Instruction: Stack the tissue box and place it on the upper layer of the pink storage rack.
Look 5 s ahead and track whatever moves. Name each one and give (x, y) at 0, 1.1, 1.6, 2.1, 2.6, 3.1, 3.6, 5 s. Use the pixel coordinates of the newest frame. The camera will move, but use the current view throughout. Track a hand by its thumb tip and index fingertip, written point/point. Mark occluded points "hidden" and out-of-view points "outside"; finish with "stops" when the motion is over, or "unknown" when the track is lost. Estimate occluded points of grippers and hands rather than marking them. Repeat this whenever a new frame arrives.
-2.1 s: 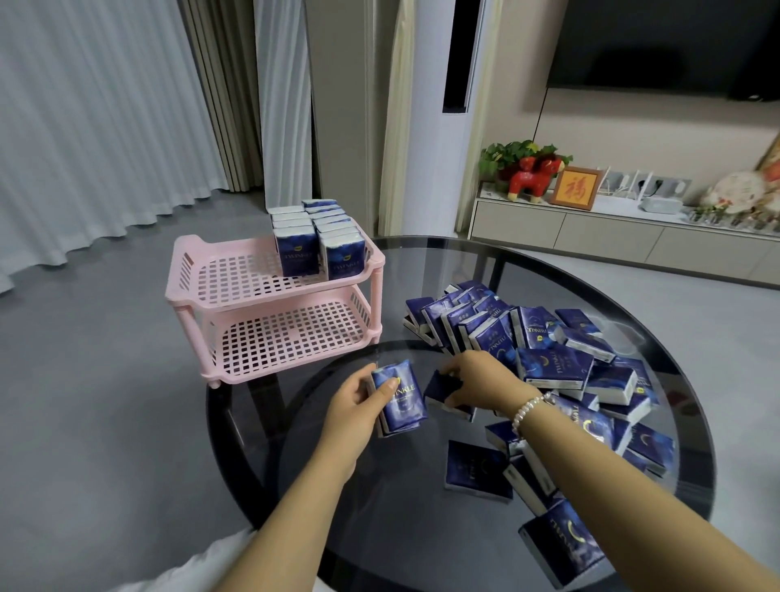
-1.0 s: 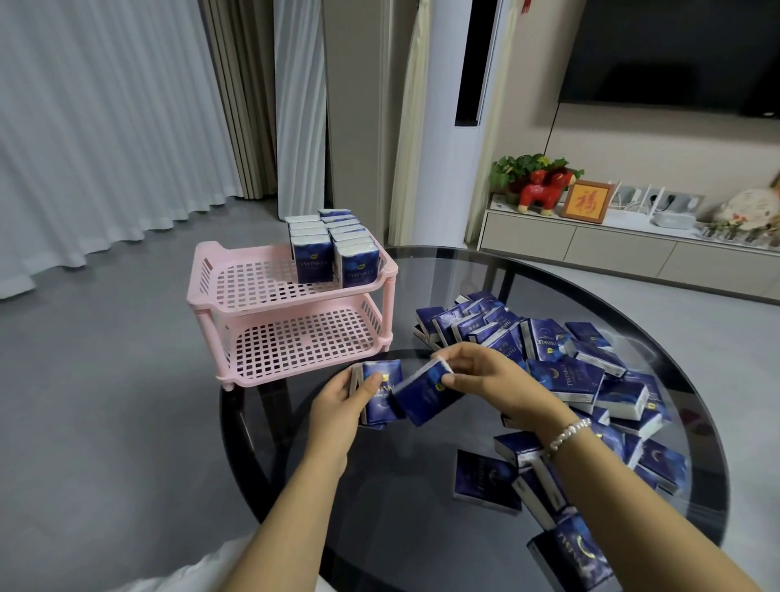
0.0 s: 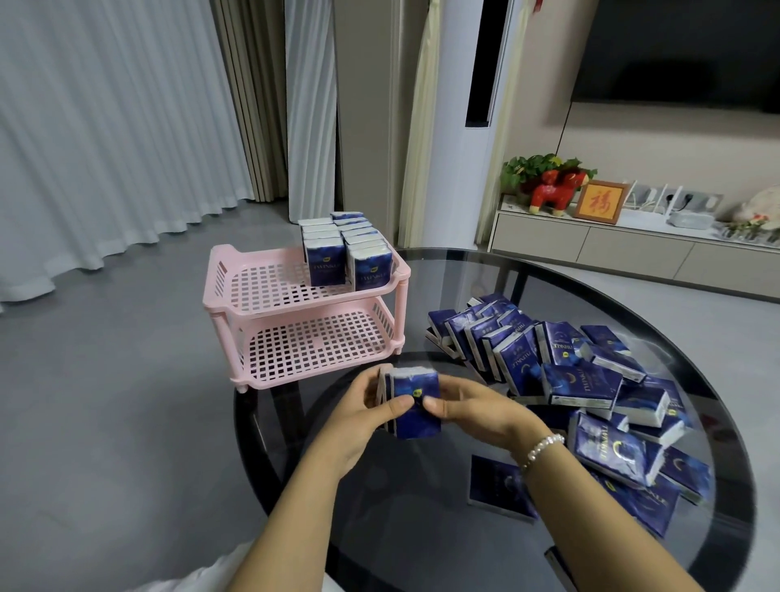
pair of blue tissue packs: (392, 393) (391, 365) (330, 258) (326, 243) (325, 250) stops
blue tissue pack: (416, 404) (399, 399) (337, 287) (333, 269) (332, 274) stops
blue tissue pack: (502, 487) (502, 487) (502, 487) (502, 487) (502, 487) (502, 487) (502, 487) (482, 489)
blue tissue pack: (559, 569) (559, 569) (559, 569) (559, 569) (559, 569) (559, 569) (559, 569) outside
left hand: (414, 403)/(398, 369) (399, 400)/(380, 341) (335, 280)/(325, 236) (334, 264)/(311, 229) (333, 274)/(304, 220) (333, 266)/(301, 221) (446, 372)/(449, 361) (489, 489)/(471, 475)
right hand: (416, 403)/(402, 383) (411, 389)/(393, 337) (346, 268)/(344, 227) (337, 254)/(339, 222) (335, 258)/(325, 229) (352, 255)/(344, 217) (469, 381)/(455, 356) (539, 572)/(599, 548)

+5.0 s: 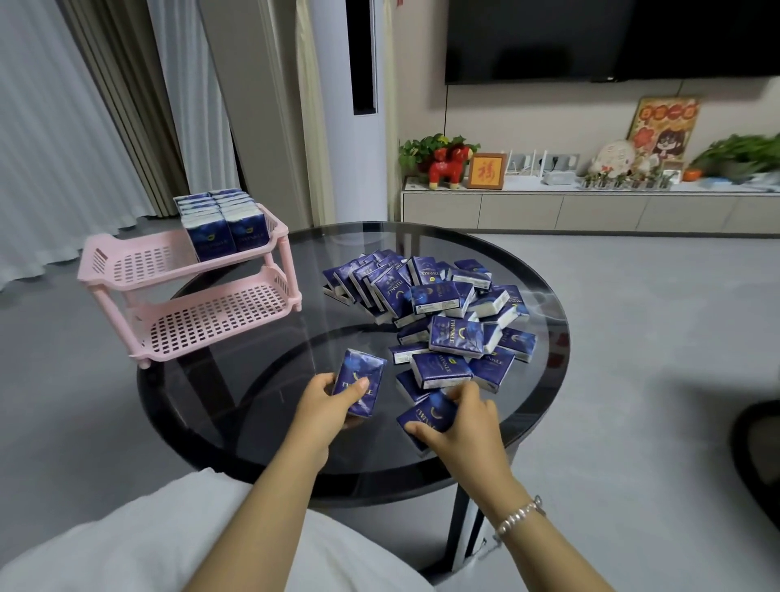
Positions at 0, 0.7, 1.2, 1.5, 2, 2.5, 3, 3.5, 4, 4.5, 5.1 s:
blue tissue pack: (360, 381) (366, 374) (379, 368) (364, 362) (357, 361) (344, 355) (342, 353) (343, 357) (339, 358) (328, 357) (293, 361)
blue tissue pack: (428, 417) (402, 379) (398, 368) (382, 359) (377, 358) (363, 351) (354, 353) (352, 357) (348, 358) (339, 357) (304, 363)
blue tissue pack: (456, 334) (456, 334) (456, 334) (451, 334) (425, 343) (407, 340) (377, 352) (371, 358) (369, 358) (353, 357) (314, 365)
blue tissue pack: (440, 369) (440, 369) (440, 369) (440, 369) (440, 369) (440, 369) (437, 371) (435, 373) (421, 376) (384, 359) (330, 367)
left hand: (365, 379)/(355, 377) (358, 363)/(366, 349) (395, 373)/(391, 358) (381, 363)/(378, 355) (376, 361)/(372, 353) (362, 352)/(359, 345) (353, 341)/(344, 328) (365, 351)/(366, 348) (362, 351)/(358, 345) (359, 343)/(348, 335) (336, 373)/(318, 344)
right hand: (403, 423)/(444, 395) (401, 370)/(402, 346) (395, 355)/(394, 324) (450, 328)/(474, 315) (426, 338)/(453, 324) (402, 335)/(426, 327) (375, 328)/(365, 316) (424, 351)/(433, 328) (418, 378)/(440, 339) (387, 334)/(380, 328) (329, 365)/(319, 342)

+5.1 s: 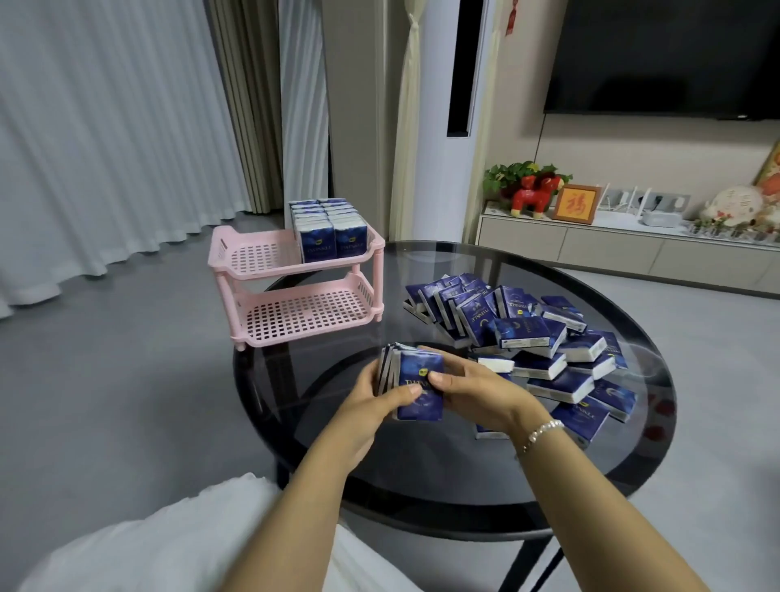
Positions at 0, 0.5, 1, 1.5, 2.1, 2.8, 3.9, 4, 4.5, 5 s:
blue tissue pack: (384, 372) (383, 365) (380, 354) (320, 240) (253, 177) (272, 203) stops
blue tissue pack: (392, 376) (388, 377) (385, 362) (325, 244) (251, 177) (274, 205) stops
blue tissue pack: (401, 380) (394, 392) (390, 374) (330, 252) (252, 181) (277, 213) stops
blue tissue pack: (420, 386) (401, 413) (395, 400) (339, 285) (255, 208) (282, 237) (274, 237) stops
left hand: (422, 393)/(402, 359) (404, 441)/(358, 353) (401, 410)/(370, 344) (341, 287)/(325, 232) (249, 209)/(249, 181) (279, 239)/(259, 190) (319, 222)/(321, 210) (349, 239)/(354, 233) (484, 356)/(487, 349) (479, 407)/(459, 383)
right hand: (420, 384)/(403, 357) (416, 432)/(399, 356) (403, 408)/(386, 347) (343, 282)/(326, 239) (259, 200)/(257, 186) (274, 222)/(271, 196) (347, 219)/(342, 214) (380, 241)/(373, 236) (519, 360)/(509, 352) (502, 413)/(513, 393)

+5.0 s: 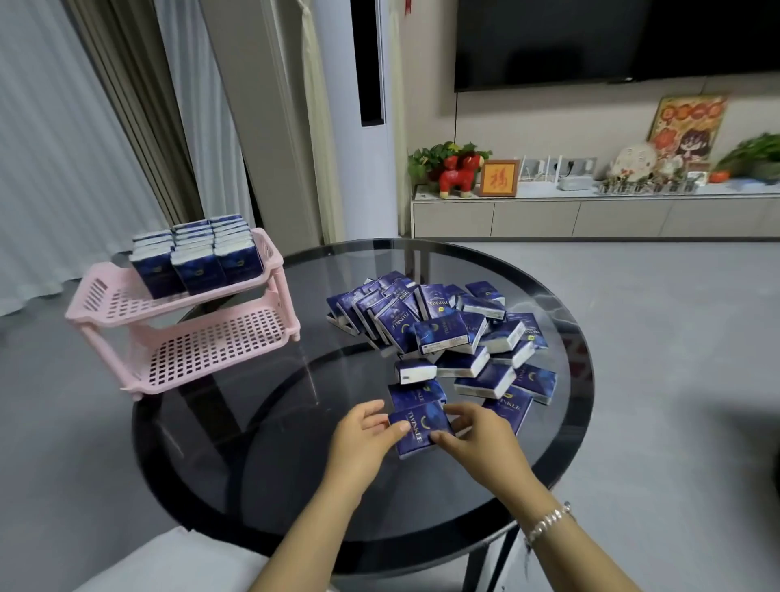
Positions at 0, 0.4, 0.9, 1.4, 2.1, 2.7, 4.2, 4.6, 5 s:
blue tissue pack: (419, 428) (368, 396) (353, 385) (352, 395) (340, 395) (347, 381) (295, 378) (217, 346) (137, 254)
blue tissue pack: (416, 371) (416, 371) (410, 372) (394, 370) (353, 385) (361, 372) (303, 376) (224, 345) (141, 259)
blue tissue pack: (441, 332) (441, 332) (441, 332) (441, 332) (441, 332) (433, 331) (326, 372) (250, 344) (159, 286)
left hand: (405, 425)/(386, 400) (358, 398)/(358, 392) (342, 386)/(343, 386) (354, 404)/(348, 388) (350, 377)/(343, 383) (364, 377)/(350, 369) (311, 374)/(313, 361) (238, 336)/(233, 311) (145, 272)/(140, 241)
right hand: (428, 427)/(439, 400) (421, 380)/(440, 364) (391, 377)/(412, 361) (416, 362)/(401, 372) (373, 386)/(367, 382) (419, 327)/(437, 303) (319, 351)/(314, 334) (238, 325)/(227, 297) (150, 268)/(138, 236)

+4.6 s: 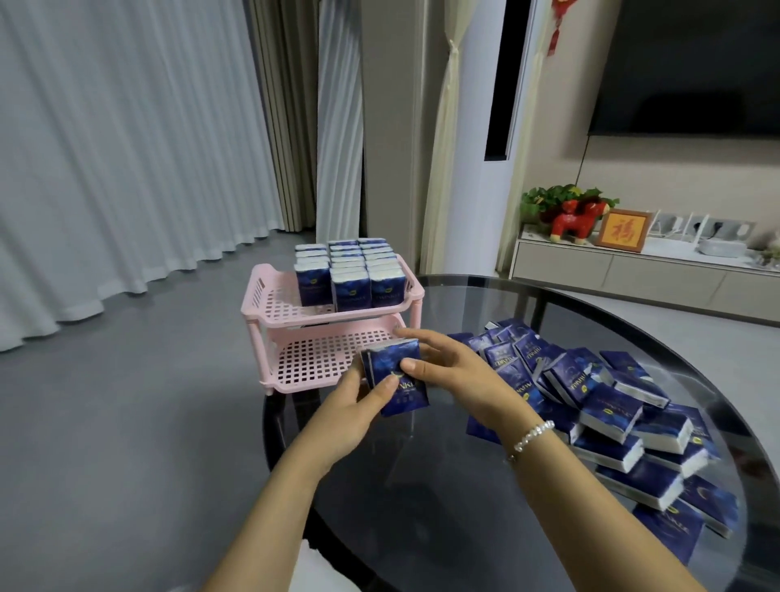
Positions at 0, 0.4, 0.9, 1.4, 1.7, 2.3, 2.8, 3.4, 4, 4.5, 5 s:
blue tissue pack: (369, 372) (316, 270) (305, 261) (310, 270) (311, 272) (318, 274) stops
blue tissue pack: (378, 375) (320, 276) (308, 267) (312, 277) (314, 279) stops
blue tissue pack: (397, 377) (325, 302) (313, 288) (318, 296) (321, 298) stops
blue tissue pack: (484, 428) (484, 428) (484, 428) (484, 428) (484, 428) (484, 428) (553, 470) (464, 428) (447, 424) (471, 432) (442, 432)
blue tissue pack: hidden hidden hidden hidden hidden hidden (500, 421) (500, 421) (497, 435) (487, 427) (442, 414)
blue tissue pack: hidden hidden hidden hidden hidden hidden (508, 391) (508, 391) (508, 391) (500, 398) (493, 405)
left hand: (396, 370)/(387, 341) (324, 290)/(319, 259) (312, 290)/(306, 255) (322, 302)/(305, 257) (327, 304)/(298, 265) (422, 358)/(419, 350) (520, 452)/(515, 442) (460, 420)/(460, 417) (438, 408)/(446, 408) (469, 411)/(473, 416) (437, 408)/(440, 404)
right hand: (399, 360)/(389, 328) (329, 287)/(322, 255) (311, 277)/(313, 256) (319, 275)/(307, 262) (324, 277)/(316, 255) (456, 374)/(447, 359) (543, 465)/(561, 435) (501, 426)/(513, 405) (502, 440)/(508, 412) (497, 411)/(489, 399) (493, 405)/(496, 390)

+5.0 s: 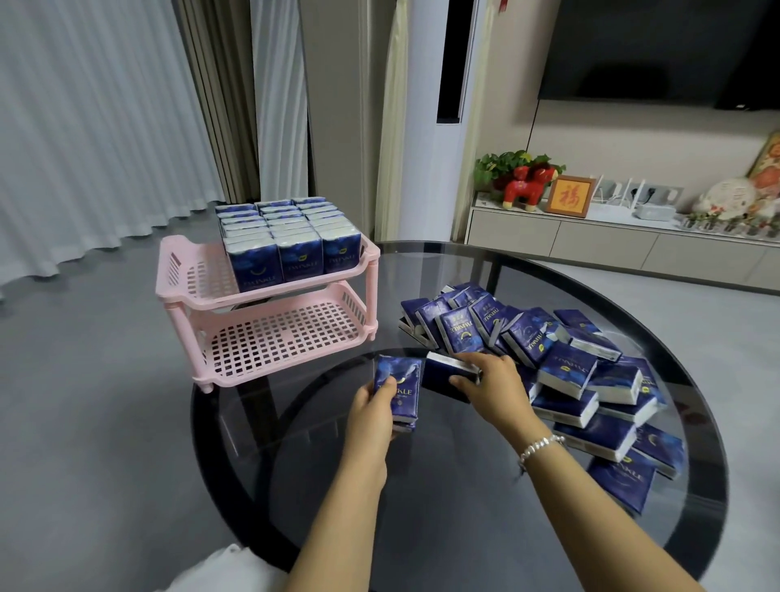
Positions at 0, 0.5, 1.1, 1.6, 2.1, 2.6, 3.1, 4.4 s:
blue tissue pack: (397, 406) (404, 415) (435, 430) (425, 374) (434, 387) (404, 370) (264, 225) (191, 212)
blue tissue pack: (399, 386) (404, 391) (436, 416) (427, 384) (436, 400) (409, 378) (277, 238) (200, 222)
blue tissue pack: (452, 372) (463, 378) (442, 396) (432, 417) (439, 433) (416, 414) (287, 280) (210, 251)
left hand: (392, 380)/(396, 375) (393, 389)/(412, 383) (447, 380)/(446, 372) (434, 422)/(413, 365) (438, 438)/(409, 358) (415, 415)/(378, 336) (277, 270)/(241, 206) (204, 248)/(184, 200)
right hand: (452, 373)/(455, 356) (475, 369)/(473, 358) (434, 362)/(424, 348) (442, 409)/(430, 361) (449, 434)/(429, 369) (429, 403)/(405, 348) (291, 258)/(272, 205) (206, 238)/(194, 206)

